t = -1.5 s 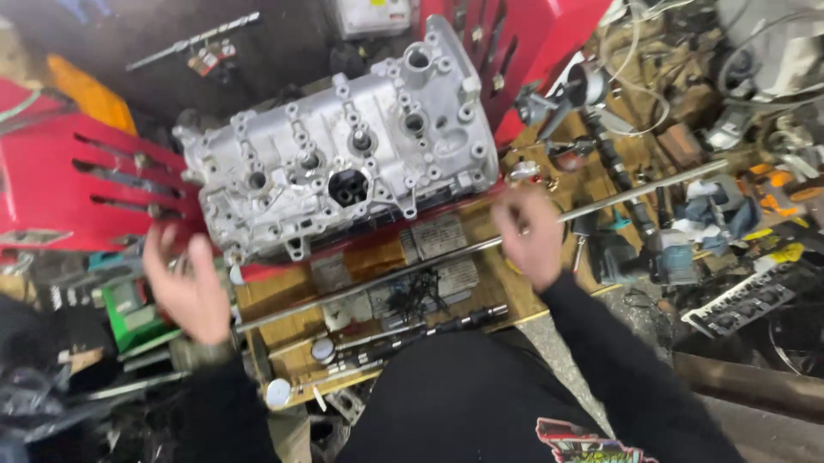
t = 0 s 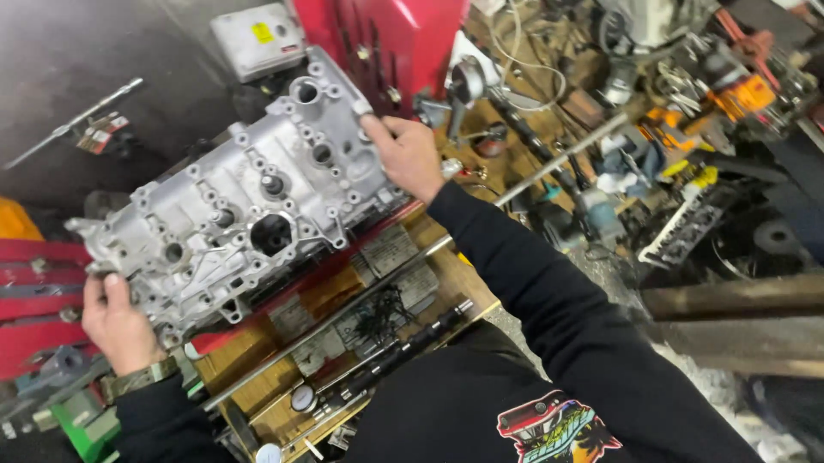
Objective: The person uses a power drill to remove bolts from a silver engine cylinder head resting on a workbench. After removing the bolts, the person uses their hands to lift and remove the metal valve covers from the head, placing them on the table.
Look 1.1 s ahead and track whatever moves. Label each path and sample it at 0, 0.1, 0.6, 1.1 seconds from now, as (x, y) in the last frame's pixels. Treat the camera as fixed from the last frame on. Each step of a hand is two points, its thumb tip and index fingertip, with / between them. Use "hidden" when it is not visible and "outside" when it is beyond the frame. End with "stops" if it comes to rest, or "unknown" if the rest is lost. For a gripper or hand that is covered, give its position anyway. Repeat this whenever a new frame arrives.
left hand: (114, 281)/(115, 265) (115, 280)/(112, 260) (110, 270)/(109, 249) (108, 277)/(114, 262)

